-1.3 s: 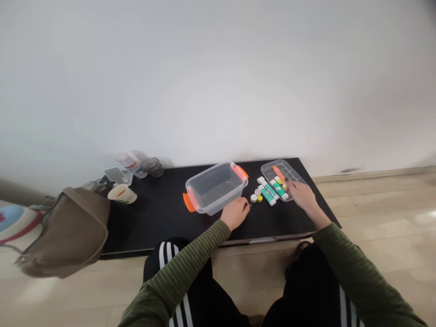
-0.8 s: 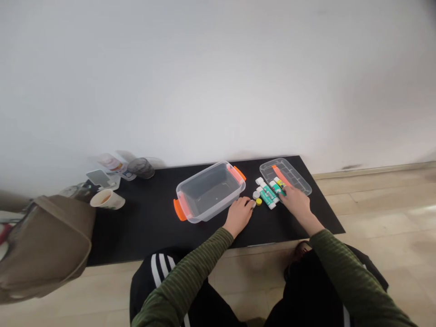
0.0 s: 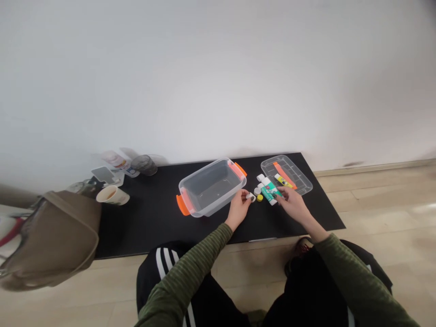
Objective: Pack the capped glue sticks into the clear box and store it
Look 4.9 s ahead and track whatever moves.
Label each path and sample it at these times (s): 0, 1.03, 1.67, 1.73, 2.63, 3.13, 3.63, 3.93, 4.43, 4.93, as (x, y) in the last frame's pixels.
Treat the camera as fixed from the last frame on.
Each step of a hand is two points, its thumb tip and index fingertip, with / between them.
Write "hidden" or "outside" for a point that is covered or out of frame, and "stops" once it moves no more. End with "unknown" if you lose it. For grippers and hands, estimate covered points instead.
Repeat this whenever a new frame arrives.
green glue stick: (273, 189) (260, 208) (254, 211) (254, 212) (246, 202) (246, 212) stops
yellow glue stick: (282, 181) (282, 181) (282, 181) (282, 181) (282, 181) (282, 181) (282, 182) (284, 181) (264, 201) (262, 204)
white glue cap: (251, 197) (245, 203) (245, 204) (245, 204) hidden hidden hidden hidden hidden hidden
yellow glue cap: (260, 197) (260, 197) (260, 197) (260, 197) (260, 197) (260, 197) (260, 201) (258, 198) (249, 197) (250, 198)
left hand: (252, 199)/(250, 195) (245, 203)/(243, 201) (245, 203)/(244, 200) (245, 203)/(244, 200) (248, 216)/(248, 199) (257, 211)/(262, 199) (258, 204)/(261, 200) (259, 202)/(260, 197) (247, 195)/(249, 197) (249, 199)/(249, 194)
right hand: (276, 196)/(276, 191) (266, 213)/(261, 206) (260, 216)/(257, 211) (259, 217)/(256, 212) (249, 208)/(249, 207) (278, 189)/(274, 186) (285, 187)/(286, 184) (287, 186)/(287, 182) (268, 207)/(264, 200) (267, 209)/(263, 201)

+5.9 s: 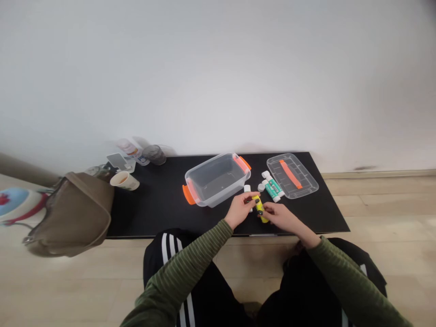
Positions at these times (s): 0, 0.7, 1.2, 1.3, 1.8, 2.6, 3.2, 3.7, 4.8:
yellow glue stick: (260, 209) (256, 200) stops
green glue stick: (271, 191) (271, 191) (270, 189) (270, 190) (272, 185) (270, 202) (266, 203) (265, 205) (263, 197)
white glue cap: (261, 187) (261, 187) (265, 183) (264, 183) (259, 192) (256, 193) (254, 196) (255, 200) hidden
left hand: (257, 201)/(260, 194) (252, 197)/(259, 192) (262, 193)/(265, 188) (261, 192)/(263, 189) (260, 197)/(263, 190) (255, 190)/(256, 186) (254, 194)/(255, 189) (256, 199)/(256, 190) (256, 193)/(260, 187)
right hand: (261, 213)/(261, 215) (255, 202)/(260, 201) (272, 196)/(269, 192) (270, 197)/(269, 192) (272, 194)/(273, 187) (276, 208)/(270, 199) (273, 206)/(266, 200) (270, 210)/(266, 202) (263, 196)/(266, 198)

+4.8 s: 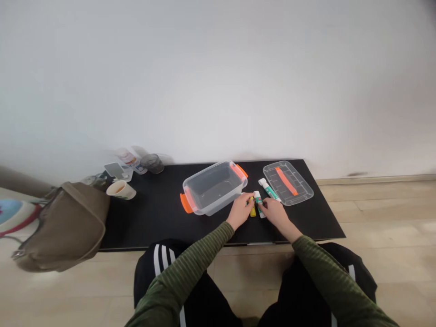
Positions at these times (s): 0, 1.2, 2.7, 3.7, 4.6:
green glue stick: (270, 191) (267, 194) (262, 210) (253, 201) hidden
white glue cap: (261, 182) (253, 198) (247, 205) hidden hidden
left hand: (253, 201)/(257, 195) (252, 201)/(254, 192) (247, 206)/(249, 199) (188, 181)/(182, 174) (194, 195)/(193, 188)
right hand: (260, 204)/(263, 205) (268, 200)/(266, 195) (265, 215)/(259, 205) (255, 210)/(251, 205) unknown

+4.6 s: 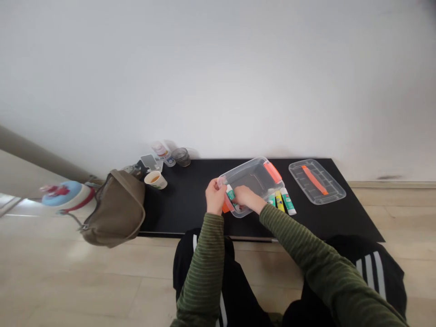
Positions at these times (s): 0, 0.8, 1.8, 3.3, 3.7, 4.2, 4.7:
yellow glue stick: (280, 202) (280, 202) hidden (278, 201) (280, 199) (261, 181) (245, 192)
green glue stick: (288, 202) (288, 202) (254, 184) (238, 195) stops

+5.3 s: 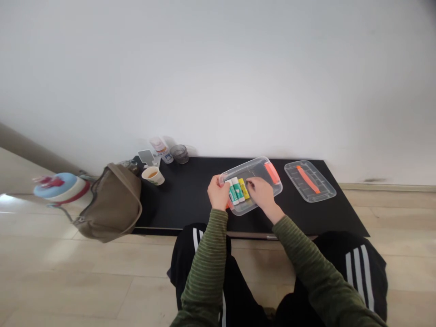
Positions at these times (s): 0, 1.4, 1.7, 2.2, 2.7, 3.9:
clear box with orange latches: (250, 185) (251, 186) (255, 187) (267, 195) (268, 197) (268, 189)
green glue stick: hidden (281, 199) (300, 191) (266, 193) (264, 194) (284, 187)
yellow glue stick: (244, 189) (263, 196) stops
left hand: (227, 185)/(226, 178) (228, 185)/(227, 178) (232, 185)/(232, 178) (240, 189)/(242, 182) (242, 190)/(244, 181) (247, 177)/(246, 176)
right hand: (252, 187)/(248, 185) (279, 200)/(281, 201) (297, 193)/(298, 191) (264, 195)/(268, 194) (265, 197)/(267, 197) (316, 205)/(308, 199)

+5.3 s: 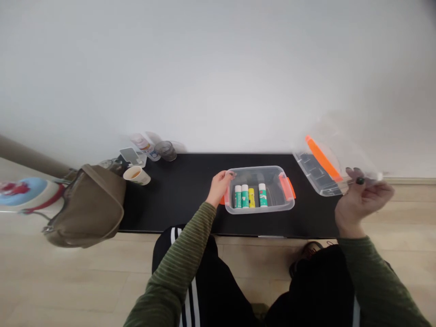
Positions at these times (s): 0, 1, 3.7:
clear box with orange latches: (259, 190) (263, 196) (265, 198)
clear lid with orange handle: (335, 156) (265, 188) (265, 191)
left hand: (233, 174)/(235, 174) (230, 170)/(238, 177) (239, 189)/(229, 177)
right hand: (362, 180)/(372, 184) (289, 168)/(289, 166) (299, 185)/(296, 178)

